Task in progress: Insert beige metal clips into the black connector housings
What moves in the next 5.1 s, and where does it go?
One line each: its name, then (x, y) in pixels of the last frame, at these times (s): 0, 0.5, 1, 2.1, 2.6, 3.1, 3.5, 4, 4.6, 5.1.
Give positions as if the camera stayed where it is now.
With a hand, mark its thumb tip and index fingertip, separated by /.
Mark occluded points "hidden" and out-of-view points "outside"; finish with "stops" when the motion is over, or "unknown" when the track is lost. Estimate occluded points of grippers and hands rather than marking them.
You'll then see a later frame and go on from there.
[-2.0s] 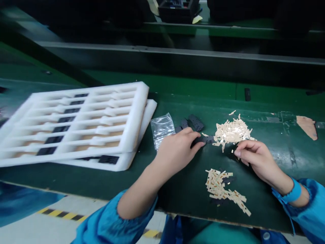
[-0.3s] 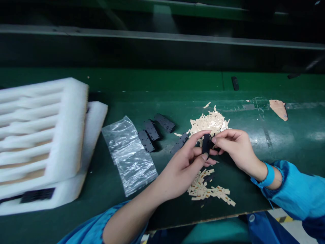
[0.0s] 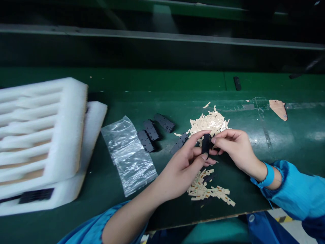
right hand: (212, 141)/(213, 143) (210, 142)/(213, 143) (210, 143)/(213, 144) (210, 146)/(214, 143) (208, 145)/(213, 148) (208, 146)/(213, 149) (208, 146)/(214, 149) (207, 147)/(213, 149) (205, 149)/(213, 149) (207, 143)/(213, 148)

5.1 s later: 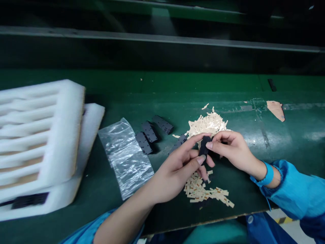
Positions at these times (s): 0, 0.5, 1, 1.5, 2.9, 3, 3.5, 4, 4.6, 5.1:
black connector housing: (204, 146) (205, 143) (207, 144) (209, 147) (208, 162) (208, 154) hidden hidden hidden hidden
small beige clip strip: hidden hidden hidden hidden hidden hidden (209, 172) (209, 169) (205, 146) (205, 144)
left hand: (206, 157)/(209, 135) (207, 146)/(210, 138) (207, 144)/(203, 153) (211, 151)/(199, 162) (208, 160)/(200, 175) (203, 150)/(204, 158) (206, 173)/(202, 177) (207, 167)/(215, 171) (202, 144)/(202, 149) (197, 151)/(207, 149)
right hand: (205, 145)/(212, 149) (208, 143)/(213, 152) (203, 153)/(210, 154) (206, 156)/(215, 159) (205, 176)/(208, 168) (206, 160)/(208, 157) (217, 176)/(219, 171) (215, 173)/(220, 168) (209, 151)/(207, 157) (209, 148)/(208, 155)

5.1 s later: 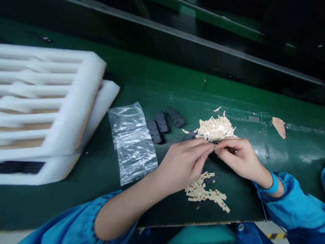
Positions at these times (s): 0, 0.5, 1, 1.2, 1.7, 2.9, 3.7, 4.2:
left hand: (207, 151)/(216, 151) (208, 144)/(206, 150) (211, 149)/(213, 153) (210, 151)/(214, 154) (209, 153)/(214, 156) (210, 151)/(211, 155) (217, 153)/(212, 158) (205, 145)/(198, 150)
right hand: (218, 150)/(216, 157) (224, 151)/(224, 159) (223, 150)/(222, 154) (218, 151)/(215, 153) (225, 145)/(224, 152) (214, 152)/(216, 150) (213, 158)/(215, 156) (216, 151)/(217, 154)

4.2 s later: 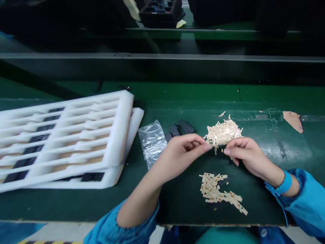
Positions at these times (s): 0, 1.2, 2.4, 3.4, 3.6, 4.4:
left hand: (211, 147)/(207, 153) (220, 159)/(223, 139) stops

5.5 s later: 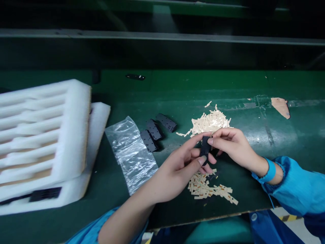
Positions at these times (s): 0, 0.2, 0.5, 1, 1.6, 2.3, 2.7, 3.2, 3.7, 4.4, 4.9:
left hand: (207, 159)/(212, 135) (207, 156)/(210, 132) (205, 155)/(208, 131) (207, 159)/(211, 135) (204, 155)/(207, 132) (204, 156)/(208, 135) (206, 158)/(209, 136) (206, 158)/(211, 136) (206, 155)/(212, 135) (204, 154)/(215, 137) (205, 154)/(210, 145)
right hand: (207, 141)/(211, 145) (207, 141)/(211, 146) (203, 149)/(212, 150) (206, 148)/(214, 151) (205, 145)/(210, 150) (202, 150)/(213, 153) (206, 149)/(213, 152) (200, 157)/(213, 158) (206, 155)/(210, 157) (207, 152)/(212, 148) (210, 148)/(217, 142)

